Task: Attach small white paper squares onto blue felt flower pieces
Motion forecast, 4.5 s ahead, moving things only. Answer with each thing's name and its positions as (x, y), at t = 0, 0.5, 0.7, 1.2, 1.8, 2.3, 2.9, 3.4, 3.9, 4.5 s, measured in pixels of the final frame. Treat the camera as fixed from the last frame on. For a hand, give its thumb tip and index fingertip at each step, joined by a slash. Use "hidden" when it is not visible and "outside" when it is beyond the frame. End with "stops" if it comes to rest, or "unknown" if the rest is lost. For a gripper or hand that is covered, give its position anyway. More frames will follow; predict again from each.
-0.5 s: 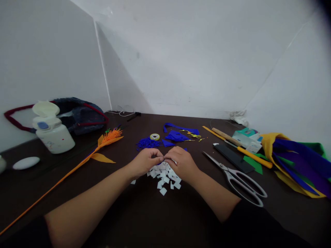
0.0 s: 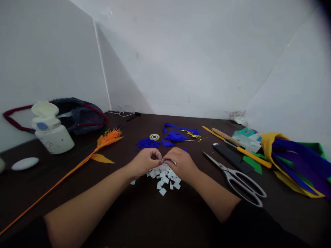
right hand: (165, 161)/(163, 161) (168, 160)/(166, 161) (166, 161)/(165, 161) (166, 161)/(164, 162) (166, 161)/(164, 160) (165, 159)/(164, 161) (165, 154)/(169, 162) (171, 152)/(165, 150) (167, 154)/(171, 157) (167, 153)/(171, 156)

